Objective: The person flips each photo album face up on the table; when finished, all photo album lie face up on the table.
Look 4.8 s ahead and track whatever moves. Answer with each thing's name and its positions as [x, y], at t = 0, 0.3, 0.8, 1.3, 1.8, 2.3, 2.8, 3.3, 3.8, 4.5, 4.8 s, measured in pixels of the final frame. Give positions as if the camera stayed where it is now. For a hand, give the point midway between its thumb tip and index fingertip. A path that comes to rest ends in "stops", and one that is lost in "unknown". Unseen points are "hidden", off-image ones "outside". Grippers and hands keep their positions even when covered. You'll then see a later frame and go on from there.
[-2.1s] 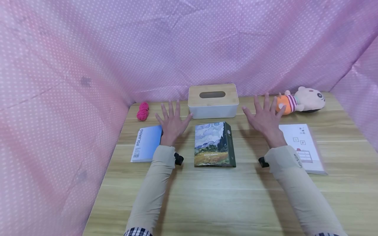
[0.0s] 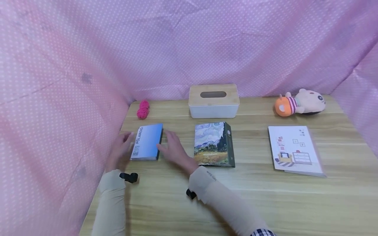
blue Polaroid photo album: [147, 142] [147, 142] [148, 142] [153, 138] [157, 135] [154, 135] [151, 135] [150, 137] [148, 139] [147, 141] [148, 142]
left hand: [127, 133] [133, 134] [137, 136] [143, 134] [148, 132] [148, 132] [145, 128] [139, 128] [133, 131] [132, 137] [132, 138]
right hand: [158, 137] [156, 141] [155, 143] [156, 136] [158, 130] [155, 130] [153, 129] [153, 137] [155, 142] [155, 146] [155, 147]

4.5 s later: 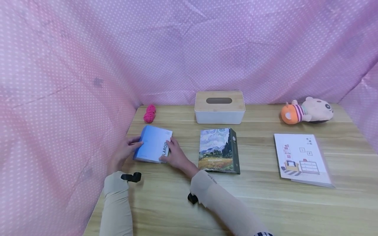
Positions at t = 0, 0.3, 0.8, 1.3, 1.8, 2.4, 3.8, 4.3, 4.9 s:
left hand: [138, 140] [139, 141] [138, 143] [138, 144] [136, 140] [155, 134] [206, 145] stops
right hand: [160, 149] [161, 150] [160, 150] [160, 150] [163, 144] [190, 134] [230, 144] [232, 143] [233, 141]

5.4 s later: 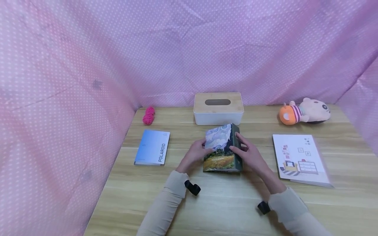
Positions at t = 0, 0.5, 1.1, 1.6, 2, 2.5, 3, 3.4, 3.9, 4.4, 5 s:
green photo album with landscape painting: [223, 147] [225, 146] [227, 146] [229, 144] [227, 142] [217, 143] [210, 146] [208, 148] [206, 149] stops
left hand: [211, 144] [215, 145] [218, 145] [221, 143] [220, 136] [212, 134] [202, 134] [196, 139] [193, 140] [192, 142] [191, 143]
right hand: [234, 138] [238, 136] [238, 137] [238, 133] [232, 132] [222, 135] [215, 142] [213, 148] [213, 149] stops

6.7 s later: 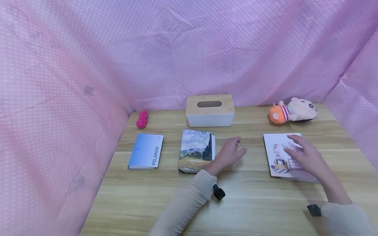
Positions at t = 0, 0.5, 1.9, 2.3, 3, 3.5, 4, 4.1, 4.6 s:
white photo album with room illustration: [289, 157] [291, 157] [293, 156] [291, 153] [290, 151] [286, 148] [280, 146] [278, 146] [264, 146]
left hand: [244, 144] [260, 151] [276, 167] [276, 169] [280, 166] [280, 151] [276, 143] [274, 142] [262, 141]
right hand: [287, 143] [305, 150] unknown

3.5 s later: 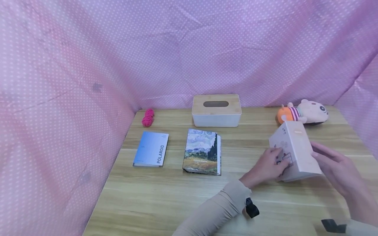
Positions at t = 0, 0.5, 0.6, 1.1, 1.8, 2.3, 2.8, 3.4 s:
white photo album with room illustration: [295, 151] [289, 149] [287, 149] [271, 149] [261, 152] [260, 154] [262, 156] hidden
left hand: [288, 155] [285, 146] [283, 144] [270, 143] [254, 145] [250, 148] [249, 154] unknown
right hand: [313, 150] [302, 148] [299, 148] [283, 150] [270, 154] [268, 155] [268, 159] unknown

